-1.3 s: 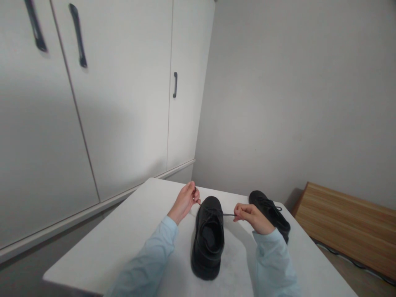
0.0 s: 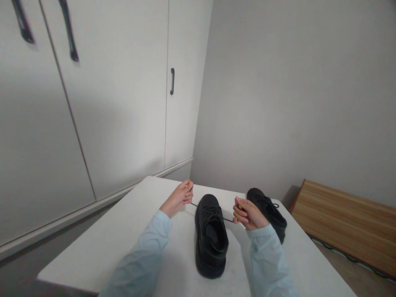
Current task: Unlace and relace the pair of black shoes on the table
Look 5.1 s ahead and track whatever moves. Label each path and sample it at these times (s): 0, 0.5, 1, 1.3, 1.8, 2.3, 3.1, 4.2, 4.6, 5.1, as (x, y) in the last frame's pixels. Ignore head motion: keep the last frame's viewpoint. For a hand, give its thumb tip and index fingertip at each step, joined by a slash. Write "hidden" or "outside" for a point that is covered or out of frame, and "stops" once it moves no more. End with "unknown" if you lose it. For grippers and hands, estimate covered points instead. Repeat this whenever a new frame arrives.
left hand: (196, 183)/(191, 189) (194, 181)/(188, 188) (208, 205)/(203, 202) (209, 221)/(208, 209) (209, 205)/(210, 199) (207, 213)/(204, 209) (200, 213)/(205, 210) (210, 205)/(211, 206) (211, 204)/(211, 205) (210, 209)/(209, 210)
right hand: (237, 197)/(241, 208) (235, 201)/(241, 212) (222, 205)/(228, 212) (215, 213)/(220, 213) (216, 224)/(222, 222) (222, 232)/(223, 232) (214, 208)/(207, 207) (214, 207)/(211, 212) (213, 209)/(209, 211) (211, 210)/(207, 209)

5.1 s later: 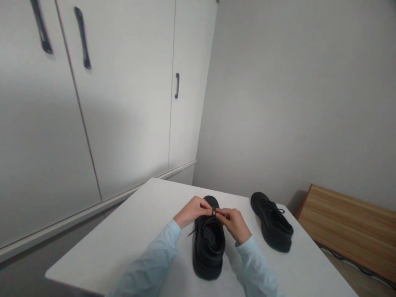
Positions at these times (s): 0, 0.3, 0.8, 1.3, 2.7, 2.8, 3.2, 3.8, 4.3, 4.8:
black shoelace: (213, 212) (214, 211) (215, 216) (214, 215) (214, 218) (214, 218) (215, 221) (211, 220) (225, 201) (225, 201)
left hand: (214, 213)/(213, 214) (213, 215)/(213, 215) (212, 215)/(212, 215) (209, 214)/(210, 215) (210, 214)/(204, 217) (209, 214)/(203, 218) (208, 217)/(200, 219) (207, 211)/(200, 216) (202, 198)/(202, 199) (200, 203)/(202, 200)
right hand: (215, 214)/(210, 213) (215, 214)/(210, 212) (216, 216)/(217, 217) (219, 216)/(220, 217) (222, 218)/(227, 212) (224, 219)/(228, 210) (227, 223)/(231, 214) (225, 223)/(230, 215) (227, 205)/(231, 206) (222, 219)/(221, 219)

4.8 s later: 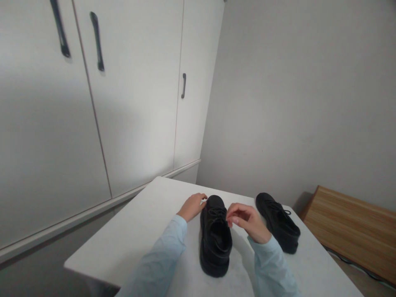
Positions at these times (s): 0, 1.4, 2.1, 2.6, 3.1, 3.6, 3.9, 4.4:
black lace-up shoe: (215, 237) (241, 214) (257, 216) (254, 214) (256, 215) stops
left hand: (206, 202)/(208, 199) (203, 200)/(206, 200) (202, 201)/(205, 202) (203, 202)/(206, 204) (204, 205)/(208, 207) stops
right hand: (230, 218)/(229, 218) (247, 230)/(247, 228) (265, 225)/(265, 220) (260, 223)/(260, 212) (211, 245)/(204, 246) (220, 237)/(213, 236) (248, 221)/(244, 215) (263, 222)/(262, 214)

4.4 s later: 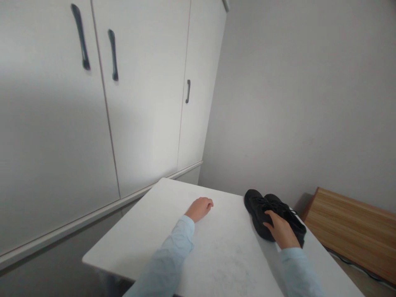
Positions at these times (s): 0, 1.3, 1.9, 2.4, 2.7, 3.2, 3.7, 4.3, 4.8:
black lace-up shoe: (260, 214) (236, 220) (221, 228) stops
black shoelace: (262, 203) (262, 203) (262, 203) (262, 203) (262, 203) (262, 203) (221, 210) stops
left hand: (209, 205)/(213, 208) (208, 201)/(211, 202) (214, 196)/(217, 197) (223, 206)/(226, 205) (222, 204)/(226, 203) (220, 199)/(225, 202) (218, 196)/(223, 202) (218, 197)/(222, 202) (220, 201)/(223, 202)
right hand: (266, 221)/(264, 214) (235, 232)/(233, 235) (216, 246)/(215, 246) (216, 248)/(215, 238) (217, 245)/(217, 235) (225, 209)/(224, 205) (224, 214)/(225, 216) (235, 205)/(234, 208) (240, 203)/(239, 206)

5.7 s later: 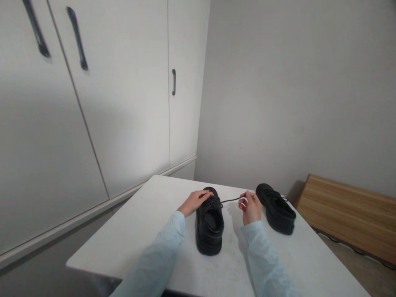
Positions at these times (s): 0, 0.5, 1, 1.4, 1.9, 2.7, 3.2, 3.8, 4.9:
black shoelace: (220, 202) (215, 202) (211, 201) (211, 204) (214, 205) (214, 204) stops
left hand: (210, 194)/(214, 195) (210, 198)/(210, 198) (197, 180)/(197, 184) (190, 177)/(189, 181) (214, 205)/(214, 203) (210, 207)/(213, 204) stops
right hand: (246, 190)/(246, 195) (228, 196)/(227, 195) (220, 202)/(217, 200) (219, 202)/(215, 204) (215, 208)/(216, 206) (217, 205)/(215, 203) (218, 210)/(213, 206) (216, 206)/(210, 204) (215, 209)/(213, 208)

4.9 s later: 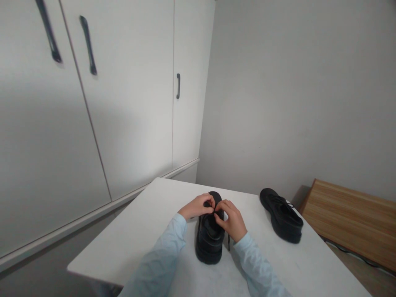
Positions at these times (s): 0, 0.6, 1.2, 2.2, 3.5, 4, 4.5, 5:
black shoelace: (214, 211) (213, 209) (215, 210) (218, 210) (225, 218) (225, 218) (219, 210) (219, 210)
left hand: (211, 210)/(213, 209) (211, 210)/(214, 208) (212, 211)/(214, 208) (215, 219)/(216, 206) (217, 211)/(212, 218) (217, 206)/(215, 206) (216, 216)/(216, 207) (216, 218)/(216, 206)
right hand: (217, 214)/(215, 213) (220, 211)/(212, 211) (220, 212)/(218, 211) (222, 205)/(220, 207) (244, 194)/(238, 198) (240, 196)/(238, 200) (220, 207)/(221, 210) (220, 205)/(221, 209)

